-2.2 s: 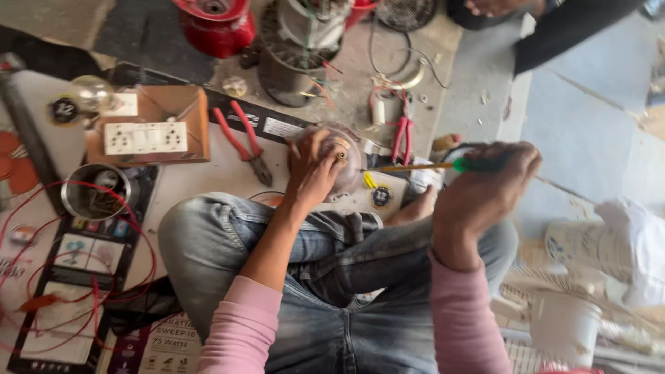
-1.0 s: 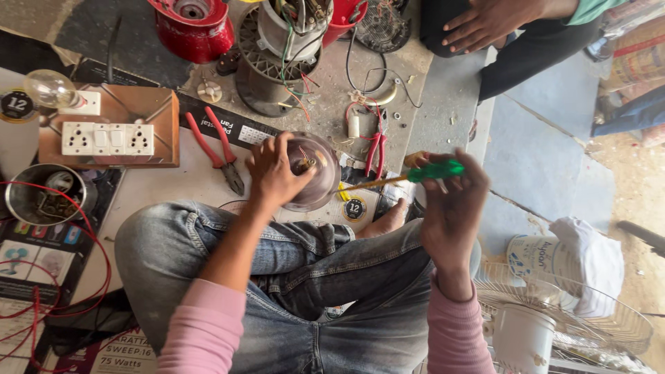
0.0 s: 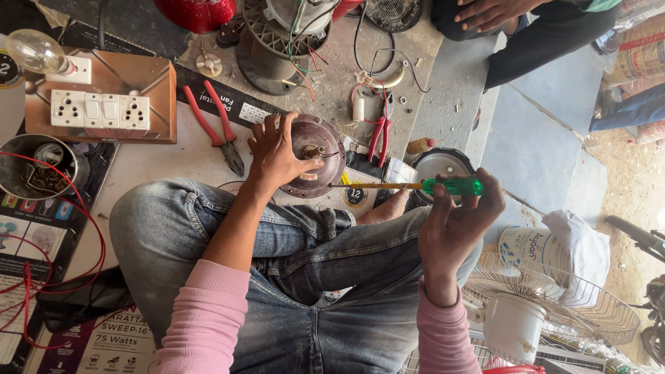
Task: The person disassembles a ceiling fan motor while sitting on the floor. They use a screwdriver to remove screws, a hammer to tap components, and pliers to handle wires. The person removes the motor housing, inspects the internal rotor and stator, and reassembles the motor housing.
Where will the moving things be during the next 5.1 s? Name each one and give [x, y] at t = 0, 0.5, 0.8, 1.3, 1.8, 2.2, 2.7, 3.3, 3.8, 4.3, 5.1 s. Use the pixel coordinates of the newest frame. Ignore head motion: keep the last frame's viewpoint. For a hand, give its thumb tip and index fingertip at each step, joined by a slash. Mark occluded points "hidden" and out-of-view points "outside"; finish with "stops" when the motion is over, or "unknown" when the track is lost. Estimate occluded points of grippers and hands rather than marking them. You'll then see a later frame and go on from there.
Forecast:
green-handled screwdriver with yellow shaft: [407, 186] [407, 187] [401, 185] [416, 184] [420, 172] [415, 169] [405, 167] [476, 160] [529, 156] [402, 82] [350, 106]
left hand: [318, 167]/[294, 113] [319, 168]/[295, 115] [318, 168]/[295, 116] [314, 168]/[302, 104] [308, 159]/[289, 112] [308, 160]/[291, 115] [310, 161]/[296, 115] [311, 124]/[315, 113] [329, 112]/[326, 108] [314, 114]/[304, 110] [282, 152]/[277, 145]
right hand: [440, 186]/[480, 172] [439, 187]/[480, 176] [432, 186]/[461, 170] [458, 189]/[497, 173] [455, 180]/[489, 168] [449, 178]/[482, 165] [426, 180]/[445, 169] [396, 203]/[468, 135] [436, 151]/[461, 131] [429, 124]/[432, 117] [341, 162]/[346, 160]

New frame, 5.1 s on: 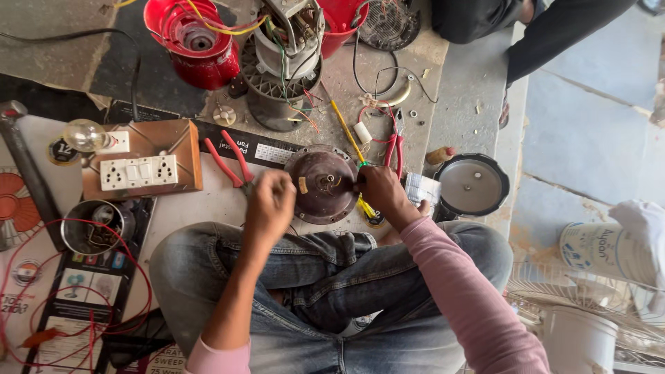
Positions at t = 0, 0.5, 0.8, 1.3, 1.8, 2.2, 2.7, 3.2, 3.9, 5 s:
left hand: [293, 187]/[288, 181] [309, 213]/[294, 209] [303, 215]/[294, 209] [312, 213]/[296, 214] [315, 218]/[297, 211] [310, 216]/[296, 209] [319, 206]/[316, 200] [332, 200]/[330, 183] [275, 158]/[299, 171] [313, 173]/[315, 166]
right hand: [356, 185]/[361, 182] [355, 182]/[360, 177] [355, 188]/[358, 182] [380, 138]/[382, 130] [383, 182]/[380, 168] [330, 221]/[337, 214] [344, 195]/[319, 211] [367, 166]/[361, 164] [384, 126]/[378, 124] [360, 177]/[341, 175]

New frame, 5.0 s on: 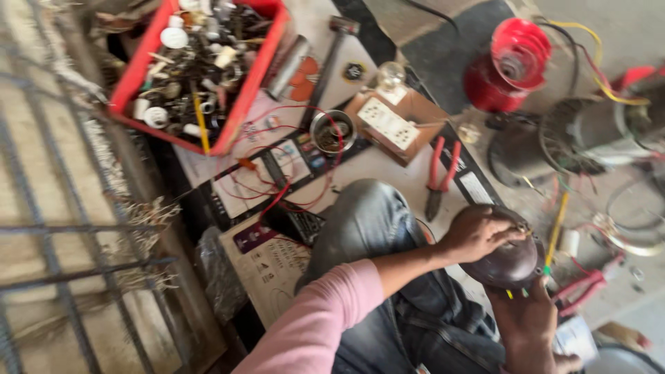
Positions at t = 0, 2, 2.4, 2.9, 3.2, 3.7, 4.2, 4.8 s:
round maroon fan motor cover: [501, 249] [516, 254] [516, 254] [522, 261] [500, 251] [499, 248] [504, 246] [508, 251]
dark metal hammer: [326, 71] hidden hidden [519, 370] [492, 321] [491, 331] [490, 331] [502, 329]
left hand: [520, 237]/[524, 233] [373, 108]/[374, 90] [408, 271]/[418, 269] [525, 271]/[518, 255] [510, 258]/[500, 248] [498, 255]/[504, 243] [511, 256]/[515, 242] [524, 259]/[524, 249]
right hand: [543, 276]/[521, 257] [504, 313]/[493, 296] [463, 358]/[440, 310] outside/[528, 364] [507, 351]/[518, 343] [483, 338]/[491, 333] [502, 359]/[515, 343] [519, 336]/[562, 309]

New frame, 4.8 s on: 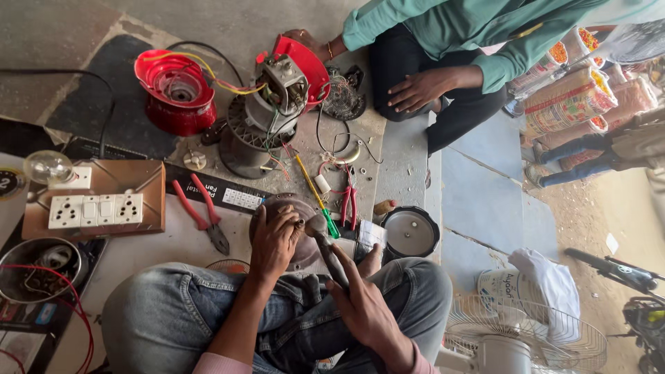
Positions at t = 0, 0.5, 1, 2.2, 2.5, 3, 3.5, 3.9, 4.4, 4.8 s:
round maroon fan motor cover: [288, 232] [281, 227] [282, 228] [282, 227] [275, 228] [272, 228] [274, 224] [272, 226] [274, 223] [266, 224]
dark metal hammer: [338, 272] [329, 272] [339, 266] [357, 257] [332, 273] [337, 264] [347, 252] [347, 251] [356, 239] [353, 243]
left hand: [303, 225]/[298, 218] [299, 220]/[293, 212] [299, 222]/[294, 211] [300, 219]/[293, 210] [295, 215]/[288, 207] [291, 214]/[284, 209] [288, 215]/[285, 210] [290, 213]/[285, 210] [291, 214]/[286, 209] [285, 212]/[282, 208]
right hand: [331, 286]/[335, 245] [321, 272]/[323, 232] [331, 269]/[337, 230] [355, 271]/[364, 233] [326, 269]/[323, 239] [330, 273]/[326, 238] [344, 268]/[347, 231] [343, 266]/[344, 228] [351, 259]/[355, 219] [353, 255]/[356, 218]

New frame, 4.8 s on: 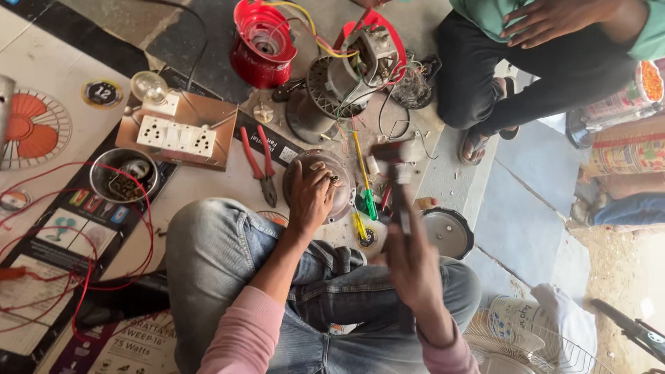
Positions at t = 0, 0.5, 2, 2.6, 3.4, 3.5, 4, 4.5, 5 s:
round maroon fan motor cover: [320, 187] [321, 185] [330, 186] [330, 185] [331, 185] [331, 185] [328, 182] [335, 181] [341, 183]
dark metal hammer: [404, 223] [381, 263] [364, 292] stops
right hand: [397, 236]/[410, 202] [377, 267]/[388, 233] [348, 183]/[347, 177] [340, 202]/[342, 195] [344, 192]/[350, 191] [343, 188]/[349, 187] [340, 183]/[345, 187] [345, 183]/[348, 182] [373, 172]/[375, 168]

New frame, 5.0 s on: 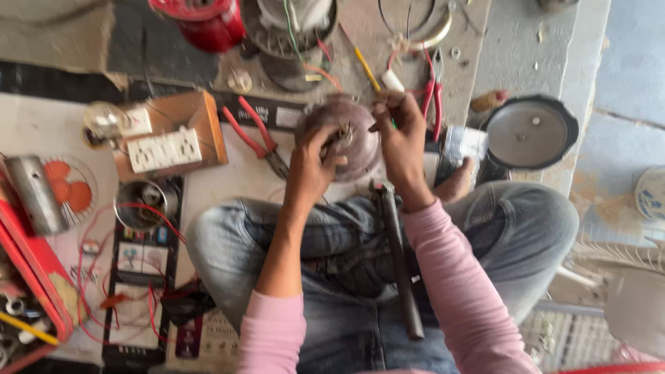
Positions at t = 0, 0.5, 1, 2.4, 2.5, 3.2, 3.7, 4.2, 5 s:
round maroon fan motor cover: [339, 137] [338, 137] [336, 136] [339, 138] [339, 137] [198, 185] [188, 189] [193, 183] [196, 184]
left hand: [340, 144]/[343, 124] [342, 145]/[343, 121] [341, 143]/[339, 124] [329, 134]/[293, 127] [333, 132]/[295, 123] [189, 136]/[215, 118] [226, 130]/[201, 106] [225, 125]/[201, 110] [192, 159]/[189, 126]
right hand: [378, 106]/[380, 98] [349, 138]/[356, 132] [339, 139]/[347, 135] [370, 120]/[385, 117] [369, 119]/[379, 117] [258, 299]/[208, 291] [369, 179]/[365, 166] [379, 177]/[386, 156] [356, 178]/[370, 131]

